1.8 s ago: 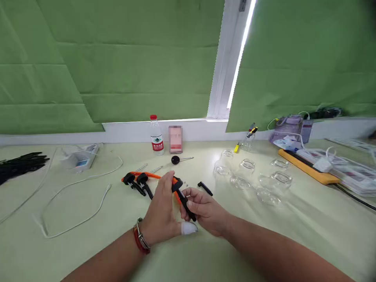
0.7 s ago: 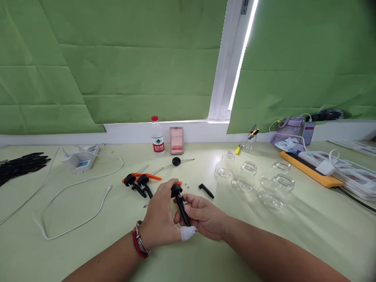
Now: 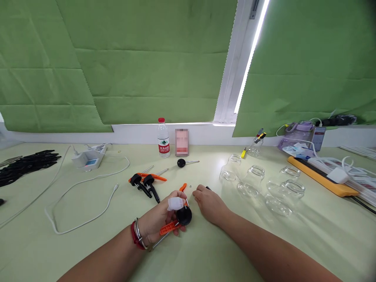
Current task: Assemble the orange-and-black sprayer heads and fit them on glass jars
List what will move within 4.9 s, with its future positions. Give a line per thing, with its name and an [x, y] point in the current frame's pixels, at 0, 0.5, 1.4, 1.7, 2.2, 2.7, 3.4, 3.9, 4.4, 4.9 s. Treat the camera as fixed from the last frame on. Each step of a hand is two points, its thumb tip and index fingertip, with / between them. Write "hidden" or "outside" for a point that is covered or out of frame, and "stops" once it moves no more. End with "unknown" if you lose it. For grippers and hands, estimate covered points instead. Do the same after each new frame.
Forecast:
orange-and-black sprayer head: [182, 218] [180, 220] [188, 218] [188, 221] stops
left hand: [184, 202]/[187, 199] [184, 203]/[189, 203] [195, 200]/[201, 206] [194, 207]/[196, 208] [197, 210]/[197, 210] [196, 209]/[200, 210] [195, 205]/[199, 210] stops
right hand: [199, 198]/[196, 203] [197, 198]/[194, 205] [197, 204]/[195, 204] [195, 212]/[194, 211] [194, 218]/[195, 215] [193, 220]/[196, 215] [192, 220]/[191, 212] [194, 217]/[193, 214] [194, 220]/[196, 213] [194, 219]/[200, 214]

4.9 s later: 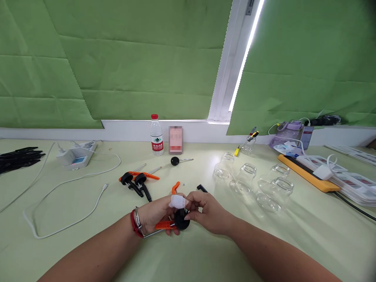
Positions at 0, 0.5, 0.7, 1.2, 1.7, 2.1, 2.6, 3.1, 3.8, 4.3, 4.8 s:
orange-and-black sprayer head: [179, 220] [180, 220] [180, 219] [181, 219] [180, 219] [179, 220] [178, 221] [169, 177] [156, 176] [152, 184] [152, 182]
left hand: [186, 204]/[191, 209] [185, 203]/[189, 209] [185, 203]/[189, 209] [185, 203]/[190, 209] [185, 202]/[190, 212] [186, 202]/[189, 213] [184, 193]/[190, 213] [154, 176]/[173, 164] [161, 175]/[160, 169] [156, 179]/[154, 179] [159, 178]/[158, 171]
right hand: [186, 218]/[192, 213] [185, 218]/[191, 212] [185, 217]/[191, 212] [185, 218]/[190, 212] [186, 217]/[188, 211] [186, 216]/[188, 211] [186, 214]/[188, 207] [188, 195]/[184, 202] [199, 179]/[197, 177] [190, 174]/[188, 168] [177, 167]/[174, 167]

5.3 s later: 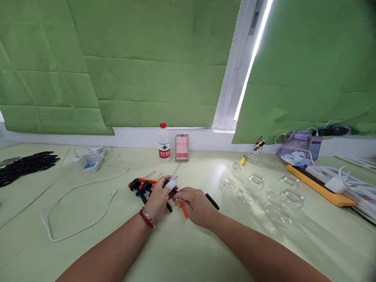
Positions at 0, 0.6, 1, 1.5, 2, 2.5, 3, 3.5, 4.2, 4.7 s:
black sprayer cap with metal tube: [169, 185] [163, 182] [163, 183] [176, 193] [185, 204] [188, 217] [171, 189] [179, 195] [187, 204] [183, 202]
orange trigger lever: [183, 209] [179, 201] [196, 185] [209, 189] [203, 203] [200, 214] [179, 181] [186, 187] [195, 197] [191, 195]
short metal piston rod: [186, 207] [186, 207] [186, 207] [186, 207] [186, 205] [185, 203] [185, 201] [186, 197] [189, 188] [188, 194]
left hand: [176, 180]/[174, 178] [173, 181]/[169, 175] [172, 186]/[171, 177] [182, 202]/[184, 189] [197, 217]/[195, 200] [192, 203]/[199, 209] [171, 178]/[176, 183] [178, 182]/[185, 187] [186, 190]/[193, 197] [184, 186]/[190, 196]
right hand: [181, 199]/[173, 204] [187, 211]/[191, 215] [199, 197]/[204, 205] [212, 203]/[214, 209] [212, 214]/[214, 222] [207, 224]/[209, 228] [193, 220]/[182, 214] [187, 224]/[180, 229] [192, 184]/[192, 182] [185, 201]/[180, 195]

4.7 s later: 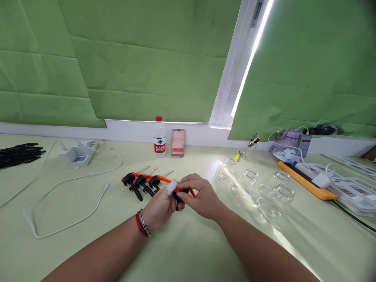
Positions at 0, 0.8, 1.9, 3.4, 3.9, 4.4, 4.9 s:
black sprayer cap with metal tube: [179, 197] [176, 187] [173, 183] [170, 181] stops
orange trigger lever: [187, 190] [182, 179] [178, 173] [175, 171] [176, 171] [176, 171] [175, 176]
black plastic sprayer handle: [207, 193] [207, 193] [189, 191] [188, 190] [188, 189] [187, 190] [181, 193]
short metal piston rod: [184, 189] [182, 197] [178, 194] [175, 192] hidden hidden hidden
left hand: [180, 181]/[185, 191] [183, 185]/[182, 189] [179, 180]/[181, 182] [176, 177]/[176, 180] [181, 192]/[178, 180] [180, 190]/[176, 182] [176, 185]/[174, 170]
right hand: [180, 196]/[175, 189] [197, 178]/[197, 172] [192, 193]/[191, 196] [191, 193]/[189, 196] [191, 194]/[188, 195] [189, 194]/[187, 196] [179, 198]/[176, 193]

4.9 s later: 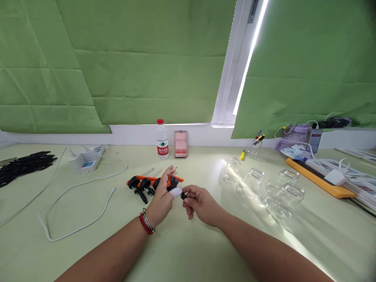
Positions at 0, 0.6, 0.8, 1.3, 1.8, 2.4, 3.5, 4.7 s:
black sprayer cap with metal tube: [173, 183] [179, 178] [181, 179] [182, 181] [183, 194] [185, 215] stops
orange trigger lever: [178, 178] [177, 174] [179, 172] [177, 186] [175, 202] [171, 222] stops
black plastic sprayer handle: [183, 195] [187, 202] [188, 205] [188, 206] [187, 209] [182, 206] stops
left hand: [180, 187]/[177, 172] [191, 218]/[180, 168] [193, 223]/[181, 168] [195, 226]/[186, 172] [196, 223]/[187, 178] [187, 201]/[195, 195] [188, 204]/[192, 202] [190, 204]/[193, 203]
right hand: [183, 200]/[180, 194] [185, 199]/[183, 196] [185, 198]/[184, 197] [185, 198]/[184, 199] [199, 180]/[197, 180] [194, 196]/[195, 198] [188, 215]/[187, 208] [189, 218]/[188, 206]

